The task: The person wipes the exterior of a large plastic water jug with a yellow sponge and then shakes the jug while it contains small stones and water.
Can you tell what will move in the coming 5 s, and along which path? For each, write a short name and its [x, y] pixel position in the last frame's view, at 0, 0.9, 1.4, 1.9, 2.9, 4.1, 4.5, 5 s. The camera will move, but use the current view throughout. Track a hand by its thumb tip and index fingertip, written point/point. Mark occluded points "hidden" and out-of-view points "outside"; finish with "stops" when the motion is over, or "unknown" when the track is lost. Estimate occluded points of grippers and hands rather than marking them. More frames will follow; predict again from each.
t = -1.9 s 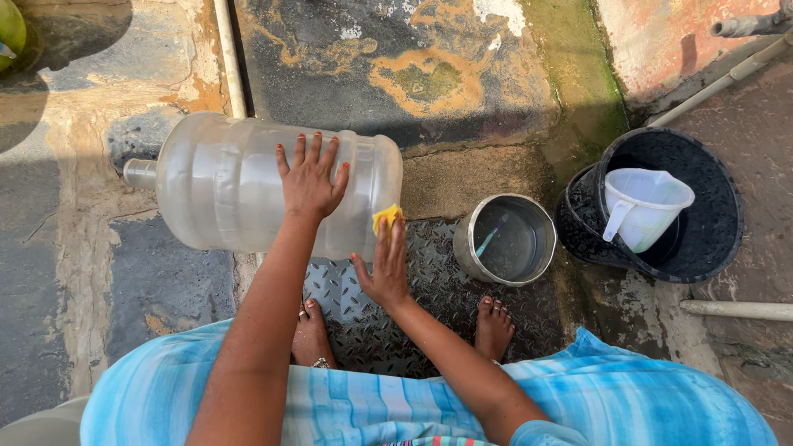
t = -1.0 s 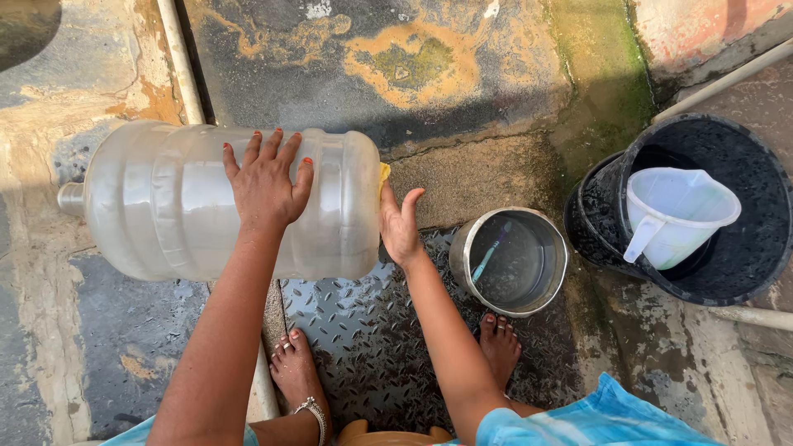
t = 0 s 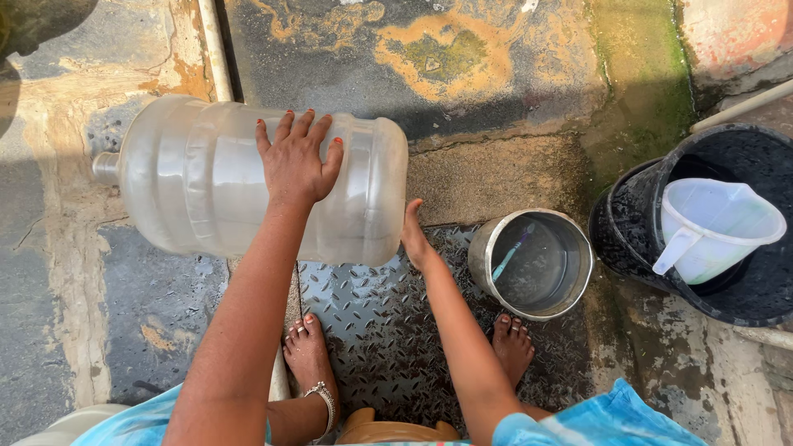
large clear plastic water jug: [258, 181] [257, 176] [268, 206] [299, 243] [361, 230] [364, 214] [348, 199] [350, 207]
yellow sponge: hidden [373, 143] [375, 195] [384, 240] [323, 188] [300, 232] [497, 156] [278, 194]
left hand: [335, 142]/[326, 117] [338, 144]/[327, 117] [334, 163]/[328, 138] [222, 215]/[151, 190] [247, 227]/[231, 205] [245, 197]/[237, 182] [250, 226]/[223, 212] [246, 205]/[224, 206]
right hand: [425, 196]/[389, 189] [391, 185]/[372, 159] [342, 246]/[356, 192] [349, 289]/[368, 233] [303, 219]/[322, 165] [297, 287]/[299, 229] [458, 173]/[501, 146] [267, 240]/[281, 185]

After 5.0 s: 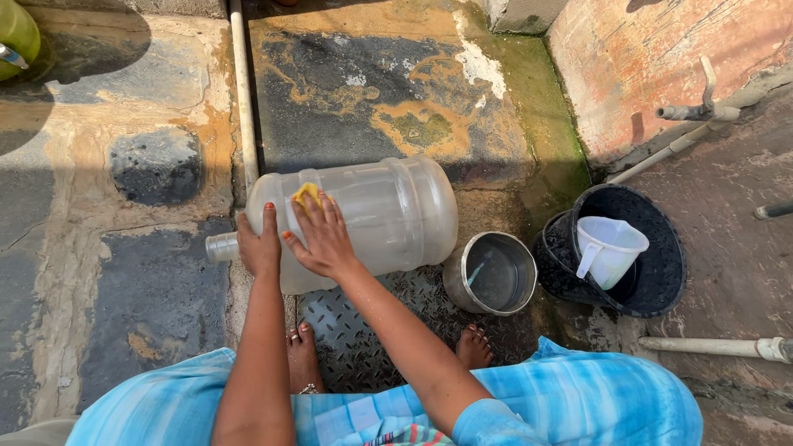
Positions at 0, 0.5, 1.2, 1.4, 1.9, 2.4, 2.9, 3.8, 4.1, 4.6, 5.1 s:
large clear plastic water jug: [349, 223] [356, 214] [364, 212] [368, 229] [363, 230] [362, 239] [360, 231] [362, 212] [363, 215] [363, 212] [361, 218]
yellow sponge: [306, 197] [434, 177] [472, 206] [471, 203] [329, 224] [334, 230] [428, 183] [445, 179] [317, 233] [470, 210] [312, 214]
left hand: [272, 208]/[243, 213] [277, 198]/[247, 205] [275, 224]/[258, 217] [286, 219]/[257, 224] [287, 215]/[248, 221] [288, 228]/[266, 209] [286, 215]/[267, 200] [284, 198]/[267, 185] [282, 199]/[267, 186] [274, 221]/[258, 212] [286, 203]/[256, 201]
right hand: [293, 230]/[307, 193] [392, 192]/[422, 171] [442, 204]/[470, 203] [437, 195]/[471, 198] [317, 262]/[333, 215] [318, 275]/[337, 223] [382, 196]/[422, 176] [410, 200]/[438, 173] [304, 285]/[312, 234] [450, 199]/[467, 204] [303, 250]/[318, 209]

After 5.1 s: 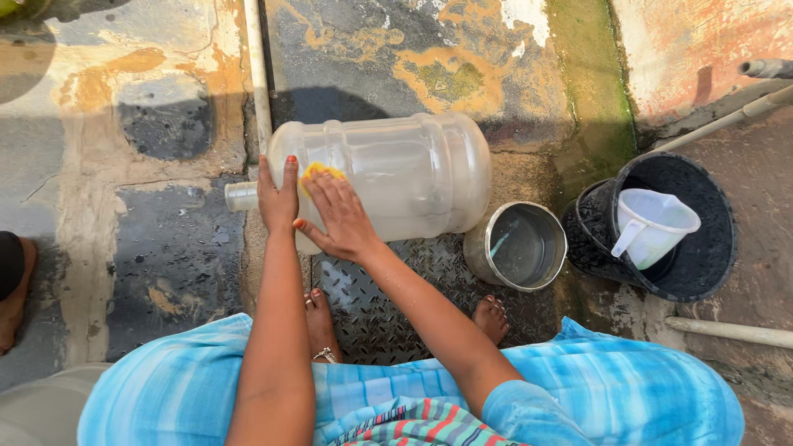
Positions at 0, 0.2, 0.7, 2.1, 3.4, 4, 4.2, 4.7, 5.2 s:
large clear plastic water jug: [374, 181] [380, 181] [380, 177] [381, 182] [384, 177] [409, 172] [398, 173] [381, 183] [384, 181]
yellow sponge: [321, 175] [383, 138] [316, 137] [499, 156] [347, 114] [519, 170] [514, 180] [325, 188] [407, 171]
left hand: [294, 162]/[263, 158] [298, 159]/[268, 153] [301, 151]/[273, 148] [305, 162]/[280, 141] [295, 148]/[299, 140] [302, 174]/[293, 167] [314, 179]/[288, 174] [314, 163]/[272, 152] [317, 158]/[274, 146]
right hand: [311, 214]/[327, 170] [355, 168]/[383, 131] [313, 179]/[317, 142] [474, 149]/[492, 159] [325, 127]/[328, 122] [481, 182]/[517, 163] [484, 170]/[508, 178] [311, 233]/[325, 187] [369, 214]/[401, 171]

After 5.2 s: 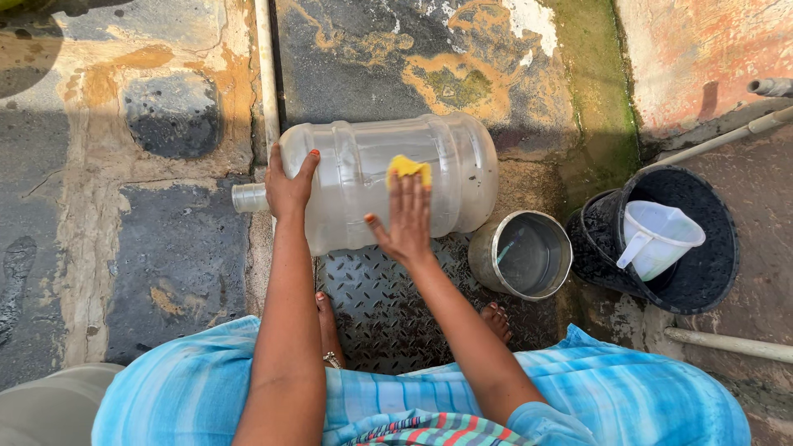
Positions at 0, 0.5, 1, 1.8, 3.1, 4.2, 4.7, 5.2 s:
yellow sponge: [409, 172] [500, 174] [462, 154] [329, 217] [408, 173] [427, 154] [501, 171] [336, 162]
left hand: [317, 157]/[272, 145] [287, 166]/[266, 151] [302, 163]/[260, 164] [309, 156]/[269, 158] [313, 154]/[266, 144] [313, 155]/[272, 144] [313, 179]/[273, 153] [306, 163]/[289, 141]
right hand: [371, 215]/[403, 173] [476, 179]/[496, 166] [422, 172]/[455, 151] [322, 263]/[329, 216] [397, 187]/[396, 167] [391, 198]/[411, 155] [476, 166]/[495, 176] [325, 209]/[339, 159]

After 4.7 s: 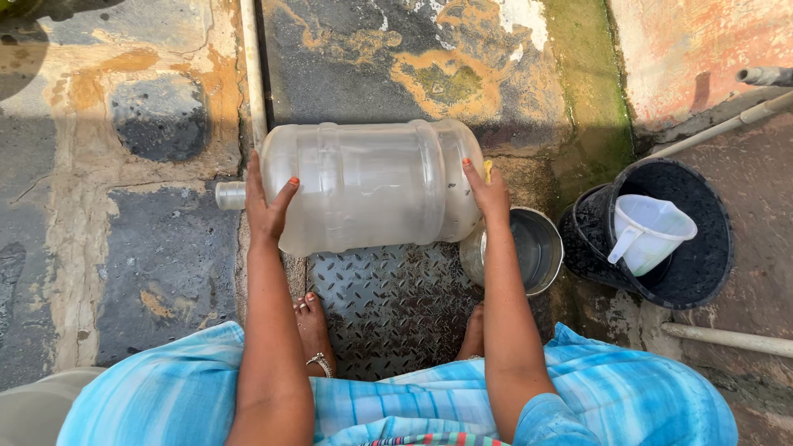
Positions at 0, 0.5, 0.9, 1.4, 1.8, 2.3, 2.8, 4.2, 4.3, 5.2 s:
yellow sponge: [488, 168] [317, 166] [379, 176] [325, 122] [392, 177] [322, 205] [491, 186] [450, 185] [494, 185] [366, 160]
left hand: [297, 183]/[259, 158] [290, 167]/[273, 146] [290, 161]/[273, 143] [279, 159]/[274, 143] [278, 156]/[274, 141] [306, 163]/[267, 137] [276, 178]/[257, 170] [289, 156]/[264, 141] [277, 161]/[265, 147] [291, 166]/[252, 160]
right hand: [462, 165]/[483, 173] [307, 213]/[321, 162] [360, 223]/[374, 175] [300, 143]/[309, 125] [368, 232]/[379, 185] [314, 253]/[322, 208] [466, 177]/[485, 177] [419, 206]/[453, 179] [464, 195]/[488, 180] [340, 205]/[362, 159]

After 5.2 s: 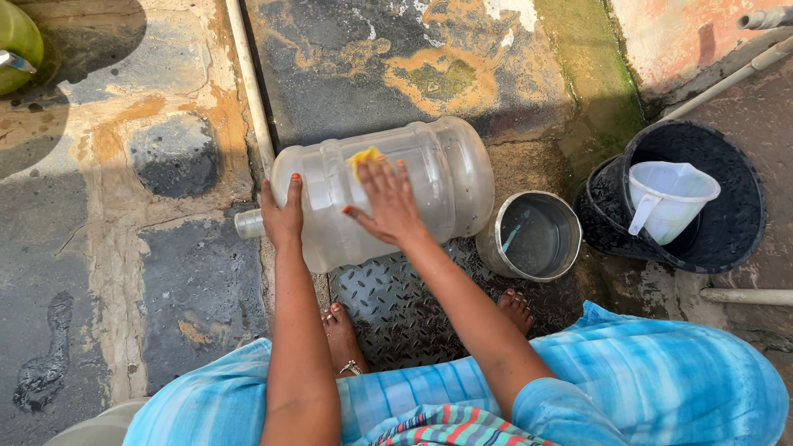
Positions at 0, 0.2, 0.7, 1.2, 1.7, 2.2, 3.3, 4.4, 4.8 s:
large clear plastic water jug: [378, 193] [377, 193] [379, 193] [378, 192] [378, 184] [378, 199] [319, 129] [309, 217] [302, 259]
yellow sponge: [365, 162] [461, 138] [440, 184] [322, 229] [497, 166] [323, 194] [488, 192] hidden hidden
left hand: [298, 179]/[263, 179] [298, 178]/[263, 180] [303, 176]/[268, 175] [302, 174]/[269, 176] [282, 191]/[266, 187] [298, 177]/[266, 169] [182, 129]/[142, 97] [85, 313]/[10, 242] outside
right hand: [347, 209]/[362, 162] [420, 164]/[456, 136] [409, 221]/[434, 184] [325, 276]/[325, 232] [468, 158]/[490, 165] [310, 239]/[326, 189] [493, 201]/[482, 181] [503, 191]/[480, 177] [604, 216]/[563, 153]

